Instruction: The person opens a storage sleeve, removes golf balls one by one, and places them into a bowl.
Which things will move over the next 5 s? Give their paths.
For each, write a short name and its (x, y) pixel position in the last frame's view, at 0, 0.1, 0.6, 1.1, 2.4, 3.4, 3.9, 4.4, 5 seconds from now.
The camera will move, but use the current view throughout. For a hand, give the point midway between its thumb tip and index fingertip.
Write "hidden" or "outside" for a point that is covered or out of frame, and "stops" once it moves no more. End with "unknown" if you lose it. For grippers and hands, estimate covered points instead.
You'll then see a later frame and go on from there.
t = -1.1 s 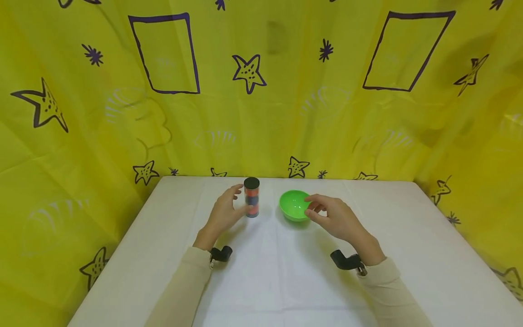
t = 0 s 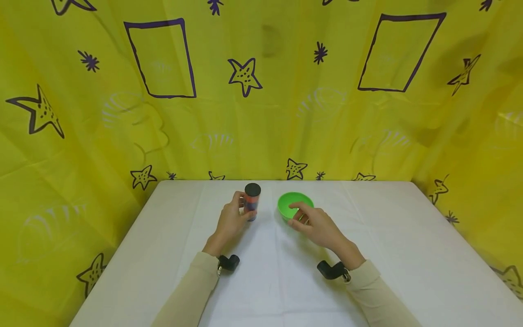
clear plastic tube: (252, 203) (253, 203) (261, 206) (269, 211) (270, 215) (269, 219) (267, 220) (266, 221) (259, 209)
black round cap: (253, 189) (255, 191) (271, 201) (285, 208) (292, 213) (290, 215) (288, 217) (287, 217) (291, 213)
orange golf ball: (253, 199) (254, 201) (263, 205) (276, 209) (282, 214) (280, 218) (278, 219) (277, 220) (269, 206)
blue golf ball: (252, 206) (252, 207) (257, 209) (265, 212) (267, 215) (266, 219) (263, 220) (262, 221) (255, 210)
left hand: (256, 205) (257, 206) (265, 210) (272, 215) (273, 219) (272, 224) (270, 226) (269, 226) (261, 214)

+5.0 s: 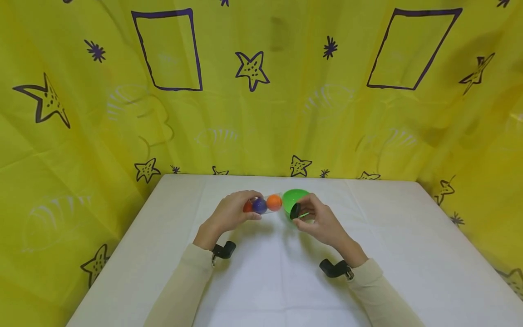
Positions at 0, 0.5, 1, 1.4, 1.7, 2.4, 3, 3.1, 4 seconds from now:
black round cap: (296, 211) (290, 218) (282, 231) (281, 234) stops
blue golf ball: (259, 206) (257, 203) (255, 203) (255, 204) (254, 204) (256, 203) (259, 199) (261, 197) (265, 197)
left hand: (265, 210) (264, 205) (262, 206) (261, 206) (261, 206) (263, 205) (266, 200) (268, 199) (271, 199)
right hand: (300, 214) (294, 222) (286, 234) (284, 237) (287, 238) (287, 237) (295, 208) (295, 204) (290, 202)

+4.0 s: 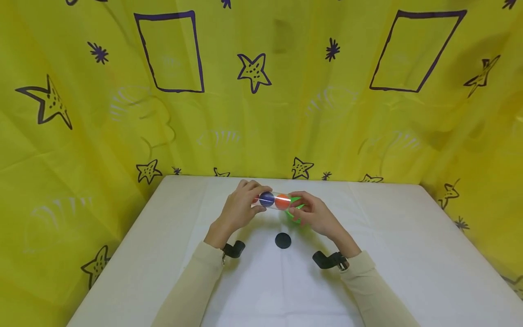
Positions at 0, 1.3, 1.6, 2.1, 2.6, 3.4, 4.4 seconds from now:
orange golf ball: (282, 202) (292, 204) (293, 204) (297, 203) (302, 199) (304, 202) (303, 207)
blue golf ball: (266, 199) (276, 203) stops
right hand: (292, 204) (293, 207) (294, 207) (299, 204) (306, 201) (308, 202) (308, 208)

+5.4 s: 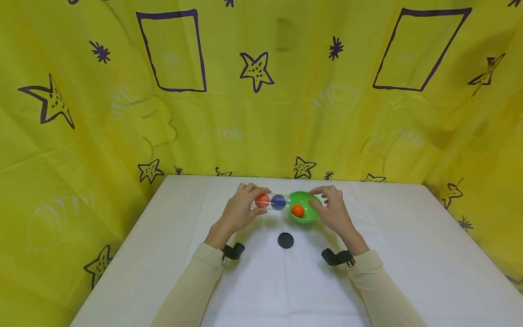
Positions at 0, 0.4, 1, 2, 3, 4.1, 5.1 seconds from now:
blue golf ball: (278, 202) (280, 203) (289, 204) (296, 204) (301, 201) (313, 197) (312, 202)
orange golf ball: (261, 201) (263, 201) (270, 201) (280, 201) (277, 201) (261, 200) (261, 200)
right hand: (314, 197) (299, 205) (295, 206) (297, 207) (305, 203) (317, 198) (317, 202)

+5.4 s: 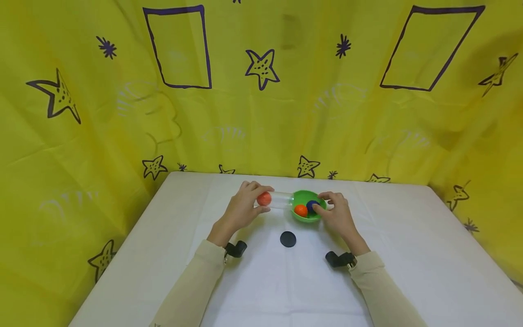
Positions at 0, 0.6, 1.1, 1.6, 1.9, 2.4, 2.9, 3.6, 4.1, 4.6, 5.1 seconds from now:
orange golf ball: (264, 198) (264, 199) (265, 199) (265, 199) (265, 198) (267, 199) (286, 201) (299, 204) (304, 200) (313, 198) (318, 201)
right hand: (320, 202) (322, 199) (320, 196) (312, 198) (305, 203) (299, 206) (298, 206) (299, 206) (306, 202) (316, 200) (321, 202)

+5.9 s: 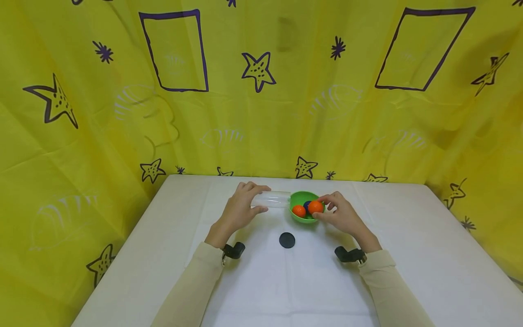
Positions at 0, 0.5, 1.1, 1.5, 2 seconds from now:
right hand: (319, 210) (320, 208) (326, 206) (333, 204) (347, 200)

